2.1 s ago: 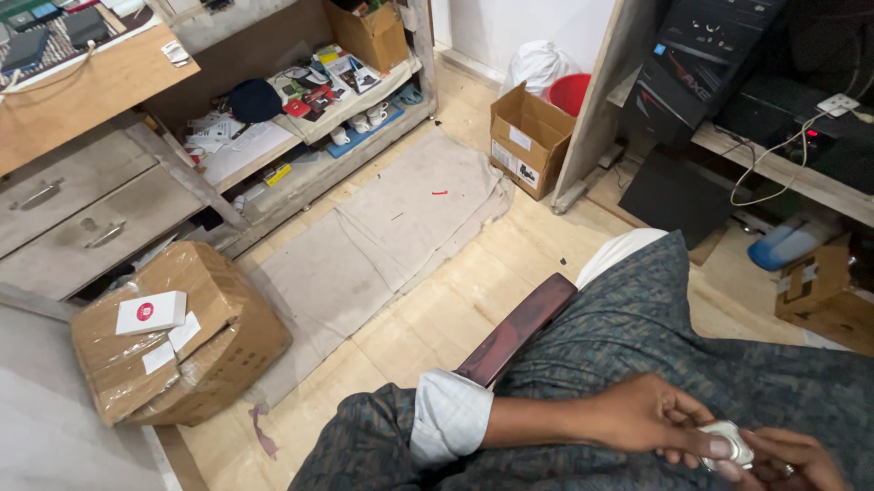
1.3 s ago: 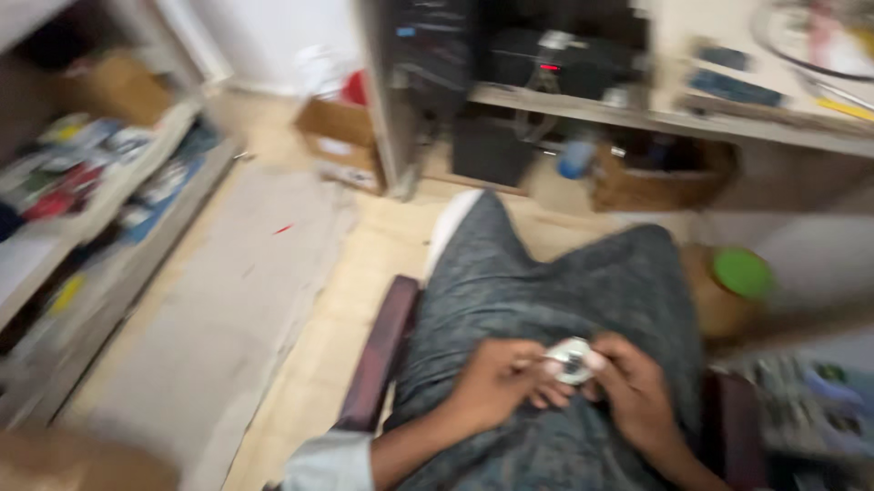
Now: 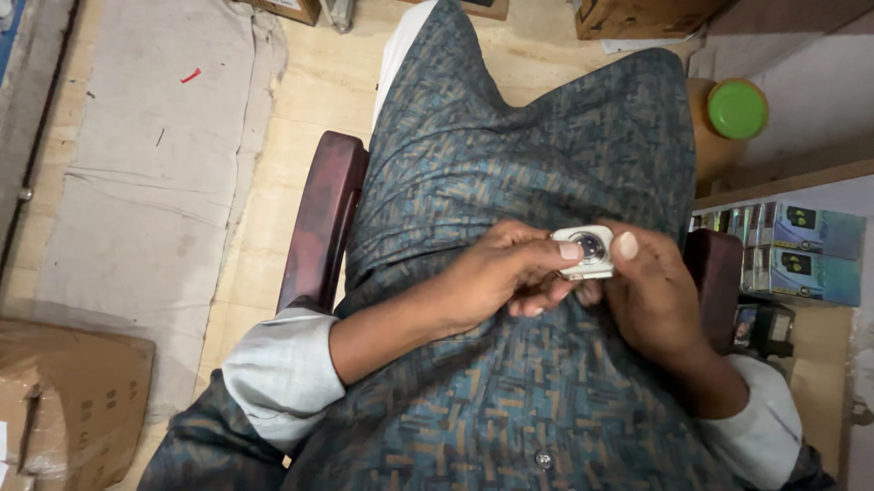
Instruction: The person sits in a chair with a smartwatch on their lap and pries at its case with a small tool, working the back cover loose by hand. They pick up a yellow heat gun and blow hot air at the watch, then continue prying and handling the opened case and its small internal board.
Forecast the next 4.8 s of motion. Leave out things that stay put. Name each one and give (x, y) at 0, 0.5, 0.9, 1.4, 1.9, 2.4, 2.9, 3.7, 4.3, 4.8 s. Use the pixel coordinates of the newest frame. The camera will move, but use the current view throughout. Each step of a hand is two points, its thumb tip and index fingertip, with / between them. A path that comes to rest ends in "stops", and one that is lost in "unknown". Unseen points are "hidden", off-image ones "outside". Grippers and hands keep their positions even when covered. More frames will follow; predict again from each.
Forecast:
silver smartwatch case: (584, 252) (589, 265) (594, 279) (590, 285) (571, 288) (562, 285) (564, 284) (564, 272) (562, 266) (579, 267)
left hand: (574, 251)/(575, 288) (587, 275)/(584, 300) (585, 308)/(555, 291) (575, 285)/(577, 317) (557, 264)/(506, 293) (553, 262)/(501, 282) (555, 259)/(503, 281) (561, 249)/(552, 298) (558, 247)/(553, 295) (562, 267)/(592, 268)
right hand: (627, 238)/(570, 250) (628, 260)/(598, 246) (608, 289)/(599, 272) (640, 293)/(603, 292) (579, 318)/(615, 272) (563, 309)/(600, 272) (561, 300)/(594, 274) (562, 277)/(601, 256) (563, 272)/(599, 252) (607, 275)/(601, 286)

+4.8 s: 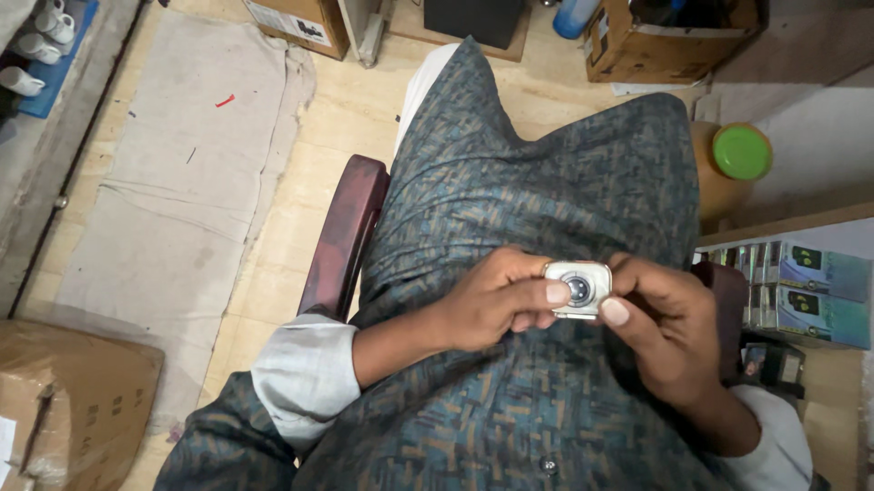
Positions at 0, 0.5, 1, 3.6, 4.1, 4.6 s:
silver smartwatch case: (578, 289) (582, 296) (582, 278) outside outside outside
left hand: (561, 287)/(590, 291) (567, 298)/(575, 319) (567, 281)/(585, 303) outside outside outside
right hand: (605, 298)/(600, 309) (616, 297)/(573, 285) (640, 285)/(570, 272) unknown

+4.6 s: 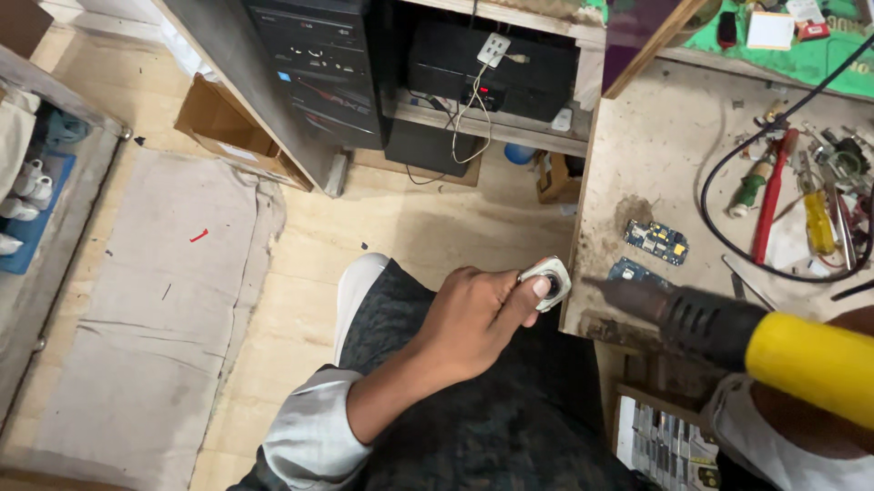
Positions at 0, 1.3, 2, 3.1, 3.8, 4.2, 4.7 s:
silver smartwatch case: (546, 284) (552, 319) (504, 321) (455, 313) (485, 368) (479, 368) (478, 351)
yellow heat gun: (772, 346) (761, 389) outside hidden hidden hidden hidden
left hand: (546, 282)/(526, 314) (553, 317)/(523, 347) (498, 315)/(484, 338) (438, 307)/(458, 324) (468, 365)/(457, 403) (456, 363)/(470, 392) (450, 336)/(485, 372)
right hand: outside outside outside (755, 96)/(746, 89) (522, 370)/(483, 366) (518, 367)/(476, 364) (517, 360)/(478, 375)

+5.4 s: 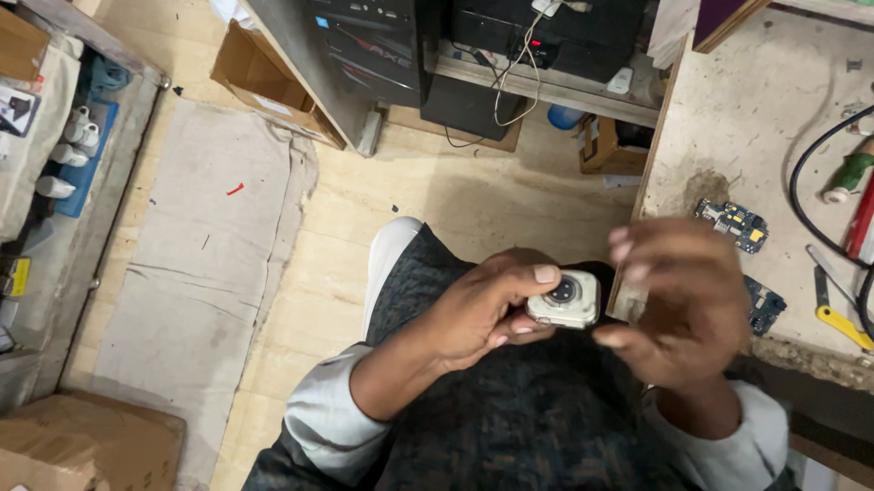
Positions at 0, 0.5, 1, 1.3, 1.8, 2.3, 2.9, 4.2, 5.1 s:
silver smartwatch case: (564, 297) (556, 310) (556, 303) (569, 299) (582, 321) (583, 321) (575, 353) (582, 307) (597, 325)
left hand: (552, 268)/(558, 314) (554, 278)/(566, 313) (553, 261)/(572, 295) (565, 317)/(574, 270) (557, 327)/(561, 296) (557, 325)/(567, 303) (566, 367)/(567, 334) (552, 261)/(588, 263) (568, 325)/(595, 326)
right hand: (596, 324)/(617, 272) (573, 335)/(593, 291) (556, 325)/(585, 289) (562, 309)/(604, 278) (562, 340)/(600, 296) (570, 326)/(603, 306) (565, 366)/(593, 335) (596, 318)/(610, 292) (621, 352)/(632, 313)

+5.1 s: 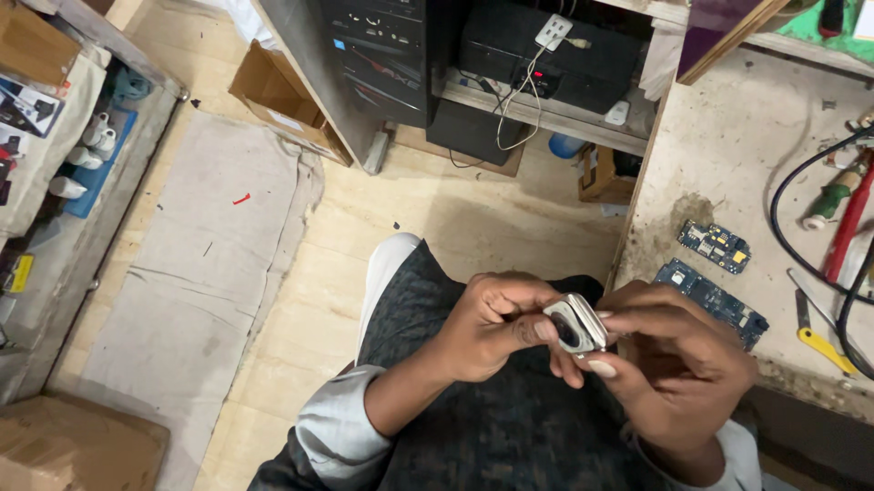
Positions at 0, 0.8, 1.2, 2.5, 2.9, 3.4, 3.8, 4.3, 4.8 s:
silver smartwatch case: (576, 325) (569, 321) (574, 309) (555, 324) (551, 324) (562, 300) (553, 286) (556, 266) (558, 275)
left hand: (550, 325)/(576, 328) (548, 319)/(566, 323) (554, 313)/(568, 292) (555, 329)/(541, 308) (551, 328)/(545, 305) (560, 273)/(553, 296) (541, 252)/(554, 272) (537, 238)/(550, 261) (547, 246)/(562, 275)
right hand: (597, 349)/(608, 313) (584, 347)/(599, 308) (592, 321)/(607, 295) (572, 332)/(583, 306) (571, 332)/(575, 309) (579, 263)/(572, 273) (565, 249)/(568, 270) (549, 292)/(564, 232) (542, 284)/(565, 249)

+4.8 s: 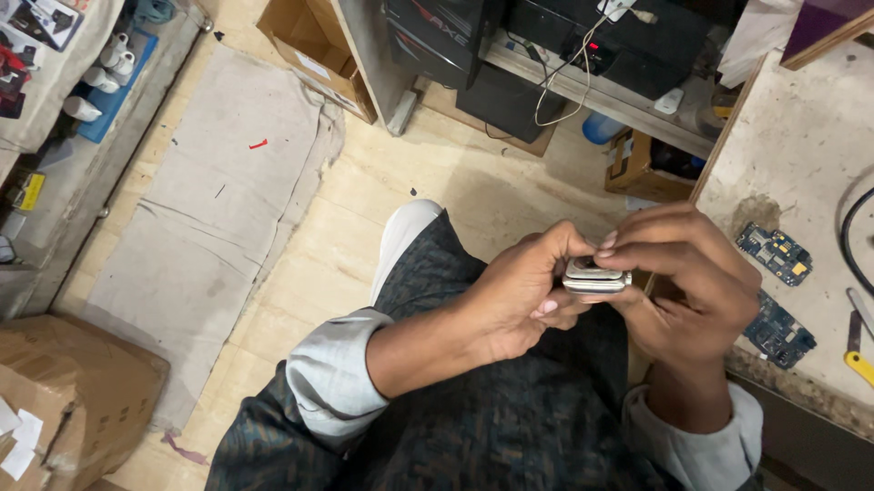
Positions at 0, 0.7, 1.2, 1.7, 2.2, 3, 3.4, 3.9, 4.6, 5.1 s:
silver smartwatch case: (595, 274) (605, 273) (611, 275) (607, 273) (604, 266) (533, 168) (524, 151) (513, 170) (518, 207) hidden
left hand: (583, 241)/(595, 273) (586, 235)/(596, 268) (593, 236)/(596, 272) (590, 238)/(588, 271) (586, 235)/(590, 265) (526, 135)/(537, 157) (510, 120)/(524, 142) (502, 122)/(500, 169) outside outside
right hand: (584, 283)/(612, 248) (590, 311)/(632, 238) (610, 283)/(634, 235) (607, 266)/(628, 245) (608, 257)/(627, 248) (562, 183)/(549, 167) (545, 157)/(534, 145) (542, 184)/(532, 175) (483, 194)/(473, 171) (434, 108)/(413, 91)

